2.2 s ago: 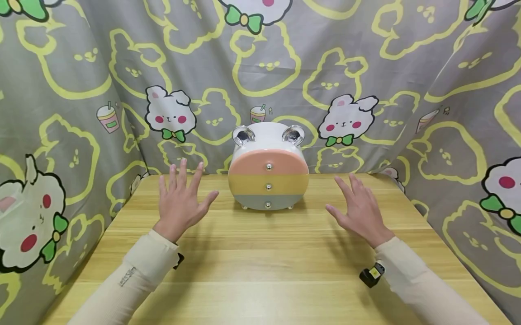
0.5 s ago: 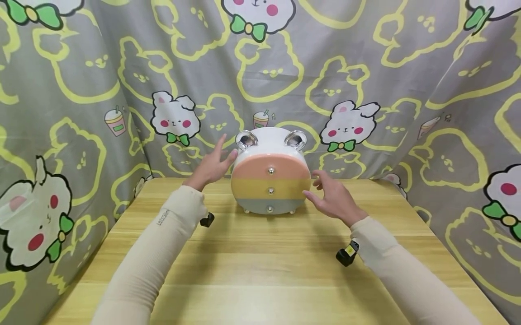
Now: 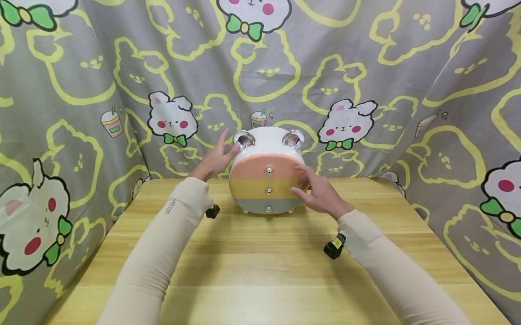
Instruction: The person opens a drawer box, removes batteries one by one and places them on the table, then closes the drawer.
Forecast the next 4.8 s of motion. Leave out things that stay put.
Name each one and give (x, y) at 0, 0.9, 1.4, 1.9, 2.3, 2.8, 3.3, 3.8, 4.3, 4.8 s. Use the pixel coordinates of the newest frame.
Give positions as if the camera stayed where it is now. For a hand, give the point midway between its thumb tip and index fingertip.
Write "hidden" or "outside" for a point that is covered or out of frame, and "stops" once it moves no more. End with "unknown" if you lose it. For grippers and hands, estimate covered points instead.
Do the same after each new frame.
left hand: (233, 134) (240, 132) (245, 132) (247, 135) stops
right hand: (294, 179) (275, 176) (268, 175) (266, 174) (266, 172) (267, 173) (268, 174) (269, 177) (269, 179) (270, 184)

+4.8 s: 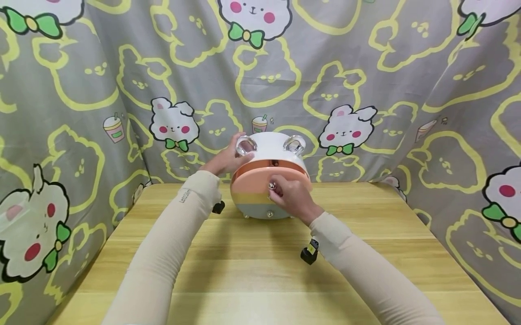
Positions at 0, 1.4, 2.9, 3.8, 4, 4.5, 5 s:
pink drawer with silver knob: (271, 181) (272, 186) (272, 193) stops
right hand: (272, 188) (275, 197) (275, 205) (276, 210) stops

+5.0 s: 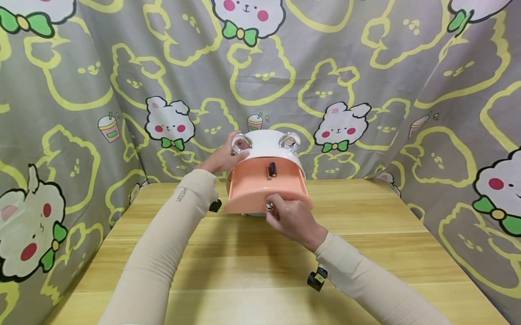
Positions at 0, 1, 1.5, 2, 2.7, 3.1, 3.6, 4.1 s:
right hand: (269, 209) (268, 207) (269, 204) (273, 199) (277, 189) (281, 185) (283, 179) (285, 177)

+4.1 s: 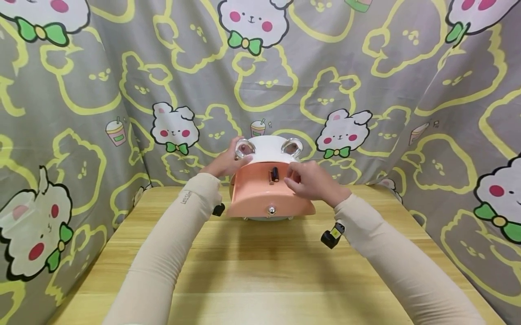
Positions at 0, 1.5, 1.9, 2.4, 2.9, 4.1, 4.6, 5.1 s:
copper-colored battery: (271, 178) (271, 178) (271, 178) (271, 178) (267, 179) (251, 180) stops
right hand: (288, 181) (285, 180) (282, 177) (281, 183) (280, 185) (283, 192) (284, 193) (284, 188)

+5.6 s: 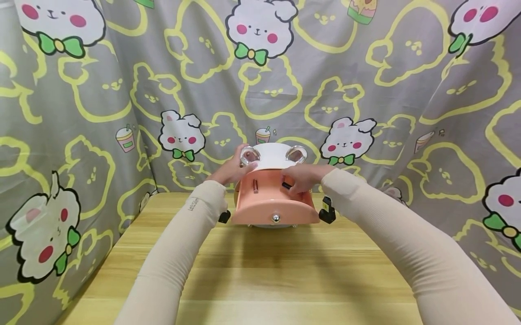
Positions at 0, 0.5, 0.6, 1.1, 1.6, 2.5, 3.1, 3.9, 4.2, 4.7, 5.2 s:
dark blue and black battery: (287, 186) (285, 184) (284, 184) (284, 180) (287, 175) (302, 173) (315, 175) (325, 187) (328, 193) (330, 203) (332, 212)
right hand: (287, 190) (285, 189) (284, 188) (283, 183) (287, 179) (301, 176) (314, 179) (324, 191) (328, 197) (330, 207) (332, 216)

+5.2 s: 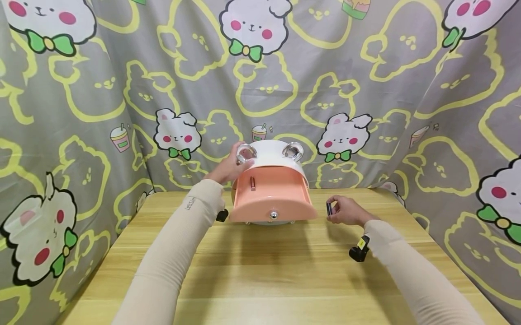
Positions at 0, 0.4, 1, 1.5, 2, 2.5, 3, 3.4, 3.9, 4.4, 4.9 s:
dark blue and black battery: (329, 209) (330, 214) (332, 224) (332, 228) (334, 230) stops
right hand: (329, 212) (330, 218) (332, 230) (333, 234) (334, 234) (334, 234) (334, 234) (334, 233) (338, 227) (331, 203) (318, 184)

